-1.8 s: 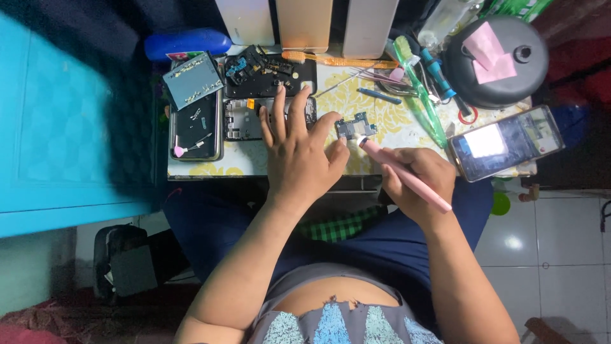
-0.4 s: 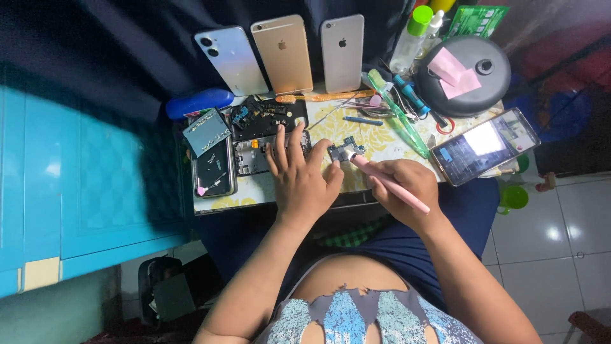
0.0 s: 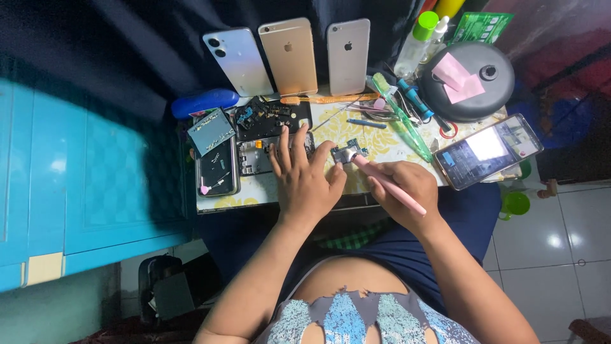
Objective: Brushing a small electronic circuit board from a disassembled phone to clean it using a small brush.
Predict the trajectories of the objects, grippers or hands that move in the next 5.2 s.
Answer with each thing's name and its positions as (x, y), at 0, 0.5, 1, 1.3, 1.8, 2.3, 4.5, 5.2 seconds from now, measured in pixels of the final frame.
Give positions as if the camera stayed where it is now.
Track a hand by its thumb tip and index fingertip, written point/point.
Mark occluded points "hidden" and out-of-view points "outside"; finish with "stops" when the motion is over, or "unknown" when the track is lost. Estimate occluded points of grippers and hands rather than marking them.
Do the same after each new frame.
small phone circuit board: (348, 152) (348, 152) (348, 151) (349, 151) (349, 152) (349, 153) (342, 165) (344, 153)
left hand: (336, 168)/(331, 149) (337, 167)/(331, 148) (337, 167)/(331, 148) (337, 168)/(331, 148) (336, 167)/(331, 148) (336, 167)/(331, 148) (335, 198)/(345, 191) (336, 173)/(329, 147)

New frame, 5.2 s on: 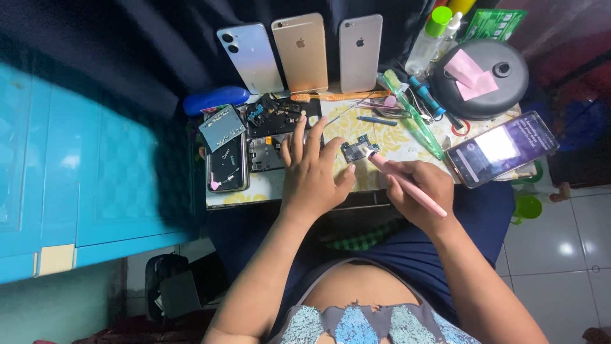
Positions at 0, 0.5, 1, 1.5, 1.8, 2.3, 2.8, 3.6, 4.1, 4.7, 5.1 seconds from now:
pink pen-shaped rotary tool: (406, 183) (408, 185) (411, 185) (410, 184) (411, 188) (413, 185) (412, 185) (583, 205) (555, 192) (539, 212) (427, 180)
right hand: (390, 176)/(397, 166) (392, 175)/(398, 169) (392, 176)/(399, 171) (394, 175)/(402, 169) (394, 176)/(400, 169) (395, 177)/(402, 168) (393, 175)/(403, 168) (560, 214)/(536, 172) (539, 204)/(518, 167) (567, 196)/(528, 173) (403, 165)/(404, 156)

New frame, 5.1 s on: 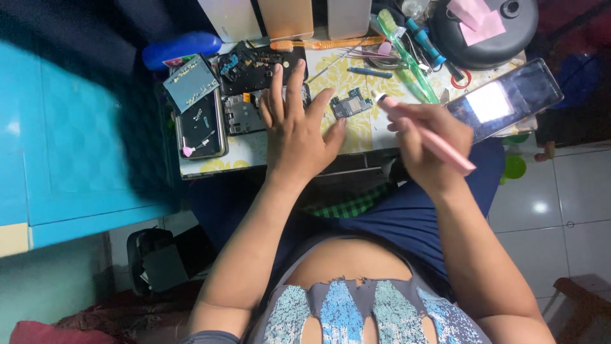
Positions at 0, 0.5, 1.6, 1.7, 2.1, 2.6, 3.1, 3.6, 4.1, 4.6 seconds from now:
pink pen-shaped rotary tool: (426, 135) (402, 147) (406, 147) (404, 144) (401, 139) (400, 138) (402, 135) (405, 140) stops
right hand: (401, 118)/(401, 108) (382, 135)/(389, 126) (385, 133)/(394, 128) (386, 132)/(394, 127) (382, 129)/(389, 120) (379, 128)/(387, 117) (382, 128)/(388, 116) (384, 129)/(390, 120) stops

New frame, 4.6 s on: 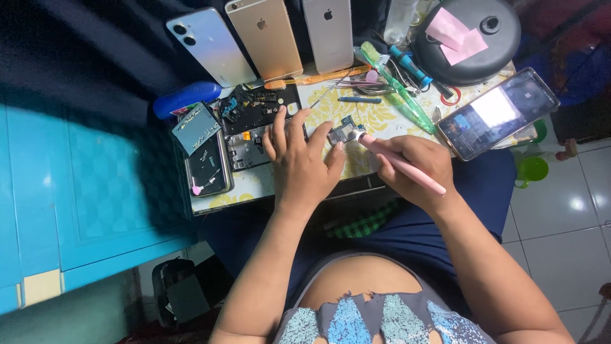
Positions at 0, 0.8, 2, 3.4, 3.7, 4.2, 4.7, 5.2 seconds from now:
pink pen-shaped rotary tool: (401, 163) (401, 162) (407, 167) (413, 162) (413, 161) (408, 163) (413, 151) (414, 154)
right hand: (381, 153)/(385, 145) (381, 152)/(387, 144) (383, 151)/(392, 144) (388, 149)/(397, 140) (388, 147)/(397, 139) (382, 150)/(391, 140) (394, 141)/(383, 132) (398, 148)/(385, 134)

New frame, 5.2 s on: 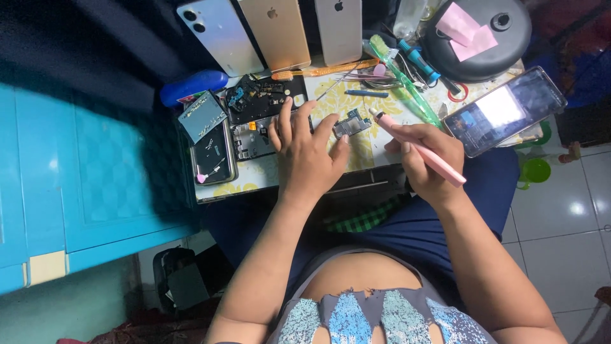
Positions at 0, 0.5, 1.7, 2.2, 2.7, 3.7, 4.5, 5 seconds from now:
pink pen-shaped rotary tool: (420, 149) (351, 209) (513, 29) (493, 31) (496, 38) stops
green toothbrush: (406, 82) (406, 82) (406, 82) (406, 82) (409, 77) (381, 149) (384, 155) (392, 148)
left hand: (342, 138)/(336, 120) (342, 195)/(374, 178) (339, 131)/(320, 107) (345, 134)/(321, 102) (335, 151)/(341, 126) (342, 144)/(327, 91) (351, 147)/(335, 108) (344, 156)/(340, 102)
right hand: (404, 143)/(391, 129) (353, 223)/(353, 206) (518, 54)/(531, 44) (480, 37)/(505, 21) (417, 113)/(419, 93) (393, 168)/(383, 153) (403, 163)/(394, 147) (403, 165)/(395, 151)

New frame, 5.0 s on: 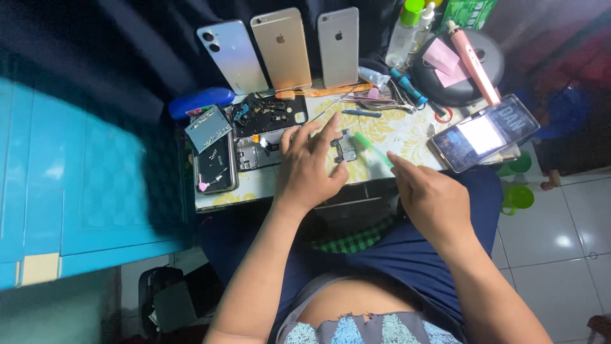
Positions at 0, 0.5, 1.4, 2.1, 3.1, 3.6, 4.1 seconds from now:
green toothbrush: (385, 160) (390, 160) (377, 153) (388, 148) (389, 127) (356, 103) (356, 103)
left hand: (341, 166)/(338, 115) (343, 164)/(324, 108) (343, 162)/(314, 104) (343, 163)/(340, 120) (341, 162)/(325, 109) (340, 161)/(316, 110) (341, 160)/(314, 110)
right hand: (395, 175)/(387, 162) (400, 175)/(394, 163) (390, 160)/(384, 152) (403, 158)/(397, 150) (404, 140)/(399, 130) (340, 140)/(336, 134) (343, 132)/(347, 131)

